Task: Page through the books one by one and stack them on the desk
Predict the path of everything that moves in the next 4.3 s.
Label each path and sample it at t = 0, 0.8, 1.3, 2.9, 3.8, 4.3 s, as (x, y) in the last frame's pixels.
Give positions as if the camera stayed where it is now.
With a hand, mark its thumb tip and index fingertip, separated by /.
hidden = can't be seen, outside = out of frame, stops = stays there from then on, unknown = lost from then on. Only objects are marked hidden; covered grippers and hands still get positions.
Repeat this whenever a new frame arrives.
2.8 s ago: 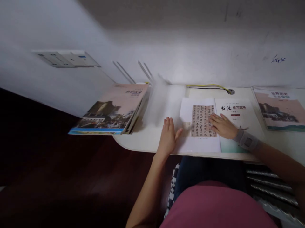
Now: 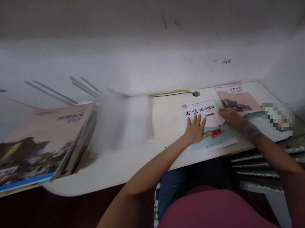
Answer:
white and teal calligraphy book: (209, 127) (204, 121) (207, 126) (241, 100) (233, 105) (233, 105)
left hand: (211, 133)/(205, 118) (235, 156)/(237, 139) (215, 139)/(221, 132) (230, 108)/(226, 103) (187, 122)/(188, 118) unknown
right hand: (223, 114)/(217, 112) (204, 116)/(204, 106) (208, 106)/(207, 97) (259, 108)/(256, 111) (221, 124)/(218, 117) (188, 137)/(186, 129)

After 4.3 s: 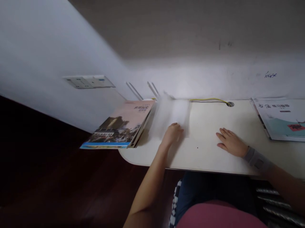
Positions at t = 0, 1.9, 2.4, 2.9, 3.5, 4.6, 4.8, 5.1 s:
pink history atlas with blue stripe: (121, 124) (117, 127) (111, 125) (175, 130) (237, 135) (203, 136) (202, 137) (198, 135)
clear plastic book cover: hidden (202, 147) (202, 147) (202, 147) (202, 147) (189, 142) (187, 141) (182, 140)
right hand: (218, 143)/(216, 135) (242, 156)/(239, 145) (235, 158)/(233, 148) (223, 159)/(224, 137) (253, 141)/(249, 132) (190, 135)/(185, 131) (191, 135)/(187, 128) (183, 137)/(179, 130)

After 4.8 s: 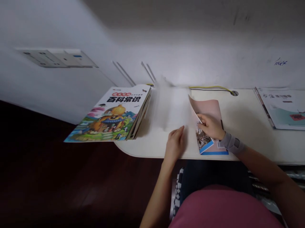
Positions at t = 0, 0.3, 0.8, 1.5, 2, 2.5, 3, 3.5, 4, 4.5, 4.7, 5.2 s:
pink history atlas with blue stripe: (210, 126) (205, 125) (197, 124) (195, 125) (198, 124) (205, 126) (206, 125) (209, 126) stops
clear plastic book cover: (192, 131) (187, 130) (177, 128) (175, 128) hidden hidden hidden hidden hidden hidden hidden hidden
left hand: (183, 136)/(185, 128) (179, 136)/(180, 126) (168, 134)/(171, 129) (169, 134)/(171, 130) (169, 135)/(164, 124) (243, 151)/(240, 135) (242, 154)/(240, 139) (245, 156)/(244, 139) (249, 164)/(246, 144) (248, 165)/(245, 145) (249, 169)/(247, 148) (239, 136)/(236, 130)
right hand: (198, 125)/(193, 118) (189, 127)/(184, 119) (178, 132)/(178, 130) (186, 156)/(185, 138) (195, 143)/(192, 142) (246, 146)/(243, 135) (244, 156)/(244, 139) (247, 155)/(247, 137) (245, 155)/(247, 137) (245, 154)/(245, 137) (245, 153)/(244, 138) (244, 155)/(242, 142)

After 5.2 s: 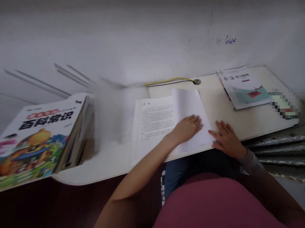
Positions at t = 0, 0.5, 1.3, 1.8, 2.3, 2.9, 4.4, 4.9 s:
pink history atlas with blue stripe: (173, 125) (173, 127) (174, 126) (176, 125) (177, 125) (177, 126) (181, 124) (181, 124)
left hand: (202, 129)/(201, 122) (199, 102)/(198, 94) (204, 137)/(202, 125) (209, 136)/(206, 124) (213, 138)/(209, 122) (207, 138)/(204, 124) (210, 137)/(204, 122) unknown
right hand: (212, 145)/(209, 132) (211, 146)/(208, 132) (217, 129)/(215, 117) (216, 129)/(218, 112) stops

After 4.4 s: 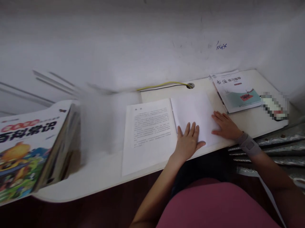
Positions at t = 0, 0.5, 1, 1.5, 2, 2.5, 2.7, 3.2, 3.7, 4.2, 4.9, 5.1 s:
pink history atlas with blue stripe: (174, 130) (175, 130) (176, 130) (176, 130) (177, 129) (178, 128) (179, 128) (178, 127) (174, 129) (160, 129) (196, 121) (195, 121)
clear plastic book cover: hidden hidden hidden hidden hidden hidden hidden (140, 139) (133, 144) (141, 141) (163, 135) (163, 135)
right hand: (211, 132)/(211, 116) (212, 133)/(211, 116) (211, 133)/(211, 116) (211, 133)/(211, 116) (211, 133)/(211, 117) (213, 130)/(210, 119) (205, 138)/(200, 128) (171, 159)/(166, 150) (140, 157)/(140, 143) (158, 132)/(150, 121) (213, 121)/(208, 115) (214, 119)/(210, 112)

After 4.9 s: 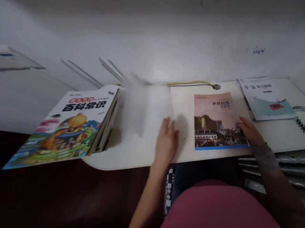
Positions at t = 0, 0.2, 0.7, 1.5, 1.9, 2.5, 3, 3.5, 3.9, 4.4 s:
left hand: (177, 132)/(175, 121) (203, 140)/(196, 128) (208, 143)/(200, 129) (210, 144)/(202, 127) (210, 144)/(200, 128) (224, 150)/(223, 137) (221, 144)/(220, 146) (177, 137)/(174, 128) (178, 138)/(173, 129) (172, 137)/(173, 129)
right hand: (238, 124)/(232, 117) (239, 123)/(235, 115) (245, 125)/(242, 123) (247, 129)/(243, 126) (247, 129)/(243, 126) (249, 129)/(245, 125) (254, 130)/(253, 119) (199, 143)/(194, 133) (191, 144)/(186, 136) (188, 148)/(183, 136)

